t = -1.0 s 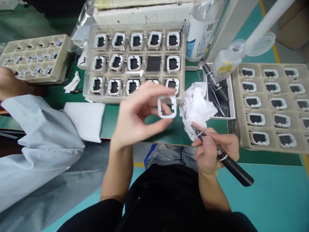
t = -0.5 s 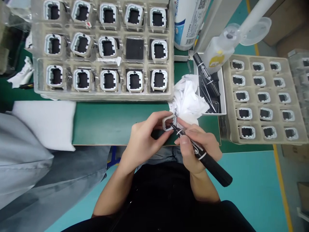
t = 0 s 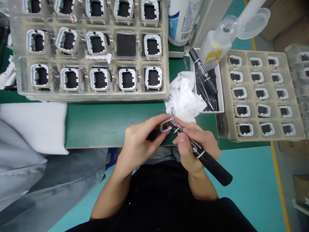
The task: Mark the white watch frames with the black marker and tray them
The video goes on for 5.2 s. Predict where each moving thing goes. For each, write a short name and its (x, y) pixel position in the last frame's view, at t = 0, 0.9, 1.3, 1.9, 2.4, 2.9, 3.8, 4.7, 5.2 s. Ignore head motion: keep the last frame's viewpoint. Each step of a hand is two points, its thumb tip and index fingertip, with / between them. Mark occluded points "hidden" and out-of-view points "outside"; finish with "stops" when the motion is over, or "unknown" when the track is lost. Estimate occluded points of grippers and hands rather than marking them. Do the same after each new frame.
left hand: (167, 130)/(171, 118) (166, 131)/(171, 118) (168, 131)/(171, 119) (168, 131)/(171, 119) (173, 136)/(169, 118) (174, 142)/(171, 118) (173, 142)/(174, 117) (173, 140)/(171, 118) (178, 146)/(168, 119)
right hand: (176, 134)/(179, 133) (175, 132)/(175, 134) (176, 132)/(176, 135) (175, 133)/(174, 135) (177, 135)/(178, 136) (181, 137)/(181, 143) (177, 137)/(179, 142) (177, 138)/(182, 138) (176, 138)/(180, 138)

